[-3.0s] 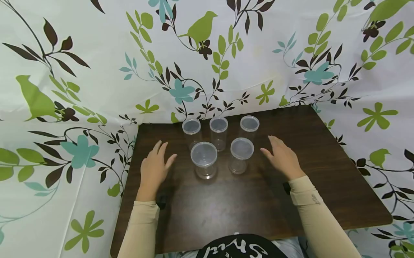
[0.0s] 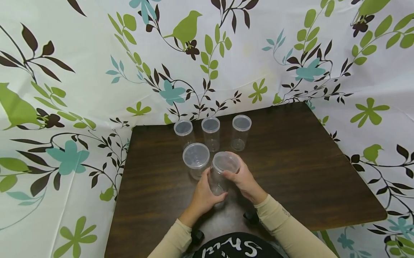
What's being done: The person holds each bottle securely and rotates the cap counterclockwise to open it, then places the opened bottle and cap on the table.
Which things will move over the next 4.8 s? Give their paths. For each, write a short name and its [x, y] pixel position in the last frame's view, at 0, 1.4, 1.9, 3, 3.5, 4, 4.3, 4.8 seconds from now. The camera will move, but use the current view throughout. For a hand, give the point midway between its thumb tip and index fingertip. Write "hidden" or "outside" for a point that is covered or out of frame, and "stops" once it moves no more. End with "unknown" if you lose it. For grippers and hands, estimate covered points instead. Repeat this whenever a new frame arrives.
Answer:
clear plastic jar: [221, 177] [223, 180] [220, 183] [224, 183] [222, 188] [222, 191] [222, 195] [222, 186]
translucent round jar lid: [226, 162] [227, 163] [224, 166] [228, 167] [226, 168] [227, 169] [226, 173] [226, 169]
left hand: [219, 183] [223, 184] [219, 184] [223, 186] stops
right hand: [222, 162] [224, 163] [219, 168] [225, 166] [223, 170] [224, 169] [224, 172] [227, 169]

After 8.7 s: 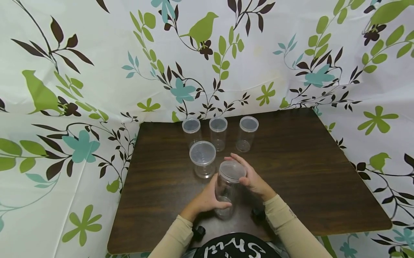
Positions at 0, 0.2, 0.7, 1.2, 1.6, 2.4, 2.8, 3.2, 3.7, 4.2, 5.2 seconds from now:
right hand: [234, 167] [233, 165] [229, 171] [233, 170] [234, 168] [231, 176] [233, 173] [233, 176] [235, 172] [228, 177] [229, 174]

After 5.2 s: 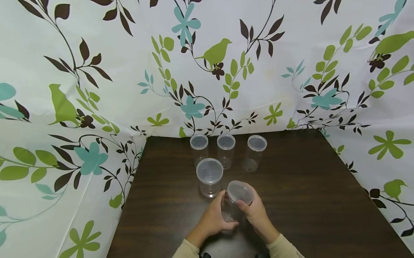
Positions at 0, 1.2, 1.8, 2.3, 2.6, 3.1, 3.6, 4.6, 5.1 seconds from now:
clear plastic jar: [234, 204] [237, 205] [235, 210] [241, 227] [241, 223] [235, 205] [239, 217] [234, 208] [235, 206]
translucent round jar lid: [240, 192] [242, 189] [241, 191] [245, 201] [245, 198] [240, 188] [243, 198] [236, 187] [239, 189]
left hand: [233, 210] [237, 208] [236, 211] [243, 229] [241, 221] [234, 207] [238, 216] [233, 206] [234, 208]
right hand: [238, 192] [246, 189] [240, 191] [245, 197] [249, 190] [245, 189] [242, 196] [247, 188] [238, 190]

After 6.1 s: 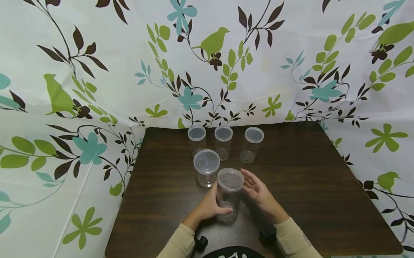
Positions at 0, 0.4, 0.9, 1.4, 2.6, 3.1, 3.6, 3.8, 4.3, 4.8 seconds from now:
clear plastic jar: [228, 196] [229, 196] [231, 201] [229, 198] [231, 199] [230, 195] [234, 203] [234, 202] [233, 197] [238, 188]
translucent round jar lid: [230, 178] [232, 178] [235, 186] [232, 181] [235, 182] [234, 180] [239, 187] [243, 183] [267, 172] [290, 170]
left hand: [227, 196] [229, 196] [231, 202] [229, 198] [231, 199] [230, 196] [233, 200] [235, 203] [234, 199] [238, 189]
right hand: [242, 180] [239, 182] [235, 184] [242, 178] [242, 180] [240, 185] [235, 188] [242, 182] [269, 173] [290, 167]

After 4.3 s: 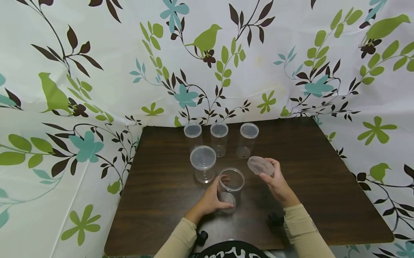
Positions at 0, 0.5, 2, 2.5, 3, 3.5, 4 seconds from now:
clear plastic jar: [229, 192] [234, 183] [241, 169] stops
translucent round jar lid: [261, 166] [284, 164] [279, 170] [275, 173] stops
left hand: [230, 193] [234, 184] [240, 173] stops
right hand: [264, 167] [284, 162] [279, 171] [274, 175] [272, 169] [253, 143] [251, 142]

